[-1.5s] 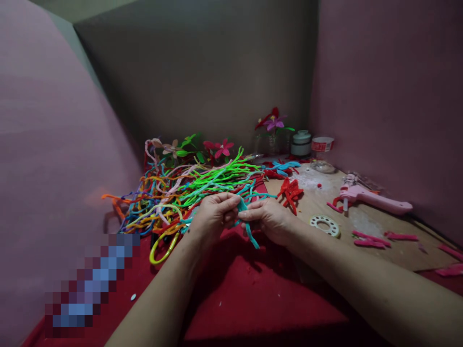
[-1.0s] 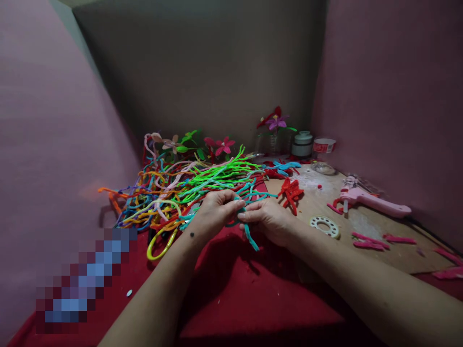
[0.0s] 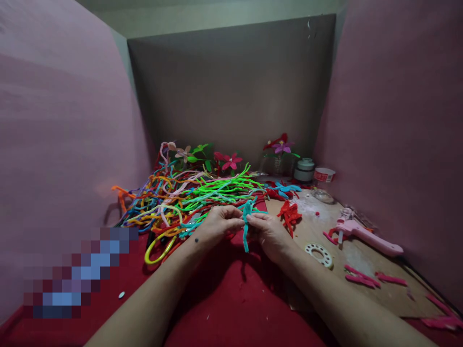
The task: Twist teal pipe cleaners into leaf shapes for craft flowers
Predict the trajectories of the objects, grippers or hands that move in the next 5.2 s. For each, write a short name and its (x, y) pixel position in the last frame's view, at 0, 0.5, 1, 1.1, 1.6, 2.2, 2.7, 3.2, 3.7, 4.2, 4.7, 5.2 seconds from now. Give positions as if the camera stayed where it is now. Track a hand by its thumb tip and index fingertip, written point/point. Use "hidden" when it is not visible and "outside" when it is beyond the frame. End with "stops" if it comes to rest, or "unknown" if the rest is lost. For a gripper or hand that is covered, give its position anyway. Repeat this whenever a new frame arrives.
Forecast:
small teal pipe cleaner leaf: (246, 222) (246, 222) (243, 223) (243, 223) (244, 224) (245, 226) (245, 227) (245, 226) (244, 230) (251, 219) (258, 212) (256, 214)
left hand: (249, 224)/(248, 222) (246, 221)/(246, 218) (246, 220)/(244, 218) (246, 220)/(244, 219) (245, 215)/(244, 219) (246, 222)/(247, 226) (243, 224)/(242, 227) (245, 224)/(246, 223) (246, 217)/(244, 220) (247, 223)/(244, 227) (241, 208)/(240, 219) (262, 226)/(255, 231)
right hand: (247, 215)/(246, 224) (244, 221)/(246, 225) (245, 221)/(244, 223) (245, 221)/(244, 224) (241, 225)/(242, 227) (242, 229)/(247, 231) (245, 231)/(248, 235) (243, 231)/(245, 235) (241, 231)/(247, 234) (247, 218)/(252, 223) (254, 209)/(255, 214) (254, 211)/(257, 216)

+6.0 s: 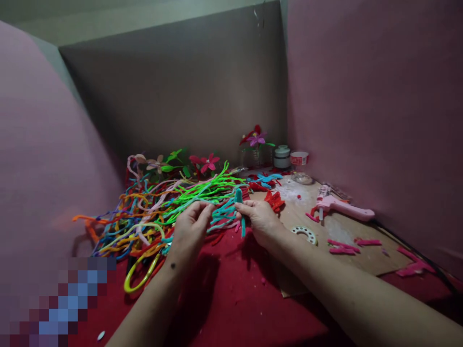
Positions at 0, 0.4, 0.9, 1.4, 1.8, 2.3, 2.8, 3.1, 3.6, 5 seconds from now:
small teal pipe cleaner leaf: (239, 206) (230, 218) (227, 218) (226, 219) (225, 220) (226, 221) (226, 221) (225, 226) (225, 233) (234, 216)
left hand: (219, 210)/(218, 215) (227, 214)/(227, 214) (229, 218)/(230, 218) (225, 217)/(224, 214) (227, 221)/(226, 217) (226, 220)/(224, 219) (226, 221)/(224, 218) (222, 216)/(220, 221) (226, 217)/(223, 222) (226, 215)/(222, 227)
right hand: (235, 204)/(239, 214) (230, 222)/(228, 223) (229, 223)/(229, 232) (230, 224)/(230, 234) (231, 222)/(234, 232) (232, 222)/(235, 233) (229, 223)/(235, 233) (226, 225)/(229, 233) (224, 230)/(231, 239) (229, 216)/(234, 223)

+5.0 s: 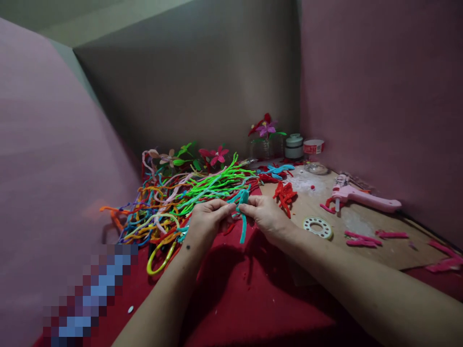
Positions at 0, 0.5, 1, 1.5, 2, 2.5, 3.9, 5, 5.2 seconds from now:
small teal pipe cleaner leaf: (243, 206) (249, 199) (253, 198) (245, 201) (238, 210) (240, 220) (243, 205) (240, 215) (239, 219)
scissors with yellow and red handles: (173, 243) (173, 243) (173, 243) (173, 243) (173, 243) (173, 243) hidden (216, 242) (216, 240)
left hand: (234, 205)/(231, 216) (254, 213)/(247, 220) (256, 212)/(250, 217) (235, 201)/(233, 206) (238, 208)/(237, 212) (233, 203)/(235, 207) unknown
right hand: (237, 206)/(243, 213) (244, 198)/(248, 204) (247, 194)/(254, 202) (240, 199)/(247, 207) (235, 214)/(247, 220) (238, 223)/(245, 227) (240, 208)/(241, 203) (242, 215)/(244, 210) (240, 217)/(243, 216)

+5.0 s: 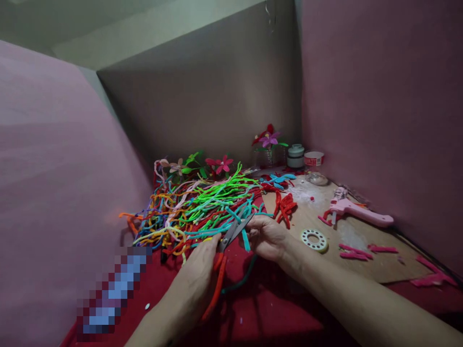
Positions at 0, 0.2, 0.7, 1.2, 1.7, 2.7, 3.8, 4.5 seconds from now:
small teal pipe cleaner leaf: (245, 227) (243, 230) (234, 237) (242, 219) (248, 203) (243, 198) hidden hidden
scissors with yellow and red handles: (223, 251) (223, 249) (217, 261) (172, 264) (179, 249) (186, 246) stops
long teal pipe cleaner: (248, 272) (248, 272) (248, 272) (248, 272) (248, 272) (248, 272) (264, 243) (221, 195)
left hand: (214, 261)/(222, 235) (217, 259)/(228, 235) (208, 267)/(222, 250) (182, 260)/(183, 264) (193, 245)/(185, 249) (247, 214)/(240, 218) (251, 265)/(248, 268) (192, 208)/(189, 210)
right hand: (246, 227)/(248, 222) (244, 229)/(247, 228) (235, 237)/(241, 233) unknown

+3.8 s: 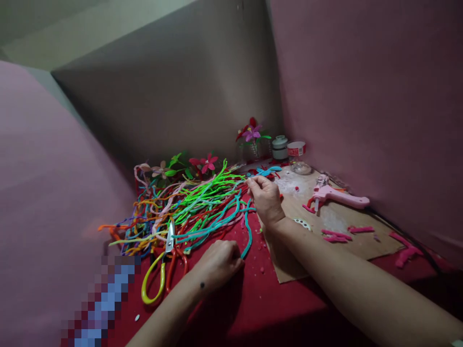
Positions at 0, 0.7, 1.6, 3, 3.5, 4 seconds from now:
long teal pipe cleaner: (250, 239) (202, 197) (229, 203) (200, 219) (237, 257) (240, 259)
left hand: (240, 262)/(236, 266) (172, 213)/(170, 215) (218, 233)/(217, 241) (157, 215)/(154, 220) (221, 206)/(222, 207) (221, 206)/(221, 209)
right hand: (249, 180)/(247, 188) (240, 198)/(238, 197) (253, 171)/(251, 176) (242, 182)/(238, 186) (225, 201)/(218, 197) (220, 214)/(214, 206)

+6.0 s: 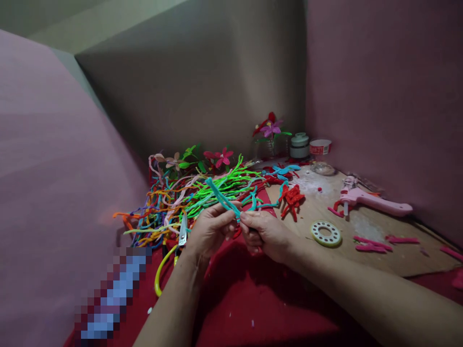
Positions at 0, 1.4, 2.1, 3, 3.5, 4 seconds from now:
long teal pipe cleaner: (224, 200) (221, 200) (224, 197) (223, 198) (225, 199) (234, 211)
left hand: (234, 211)/(236, 205) (232, 206)/(230, 211) (244, 213)/(241, 219) (243, 211)/(236, 226) (241, 211)/(234, 217) (243, 216)/(238, 219)
right hand: (240, 216)/(249, 231) (239, 216)/(236, 225) (242, 218)/(242, 230) (245, 221)/(242, 235) (242, 224)/(246, 232) (240, 224)/(241, 227)

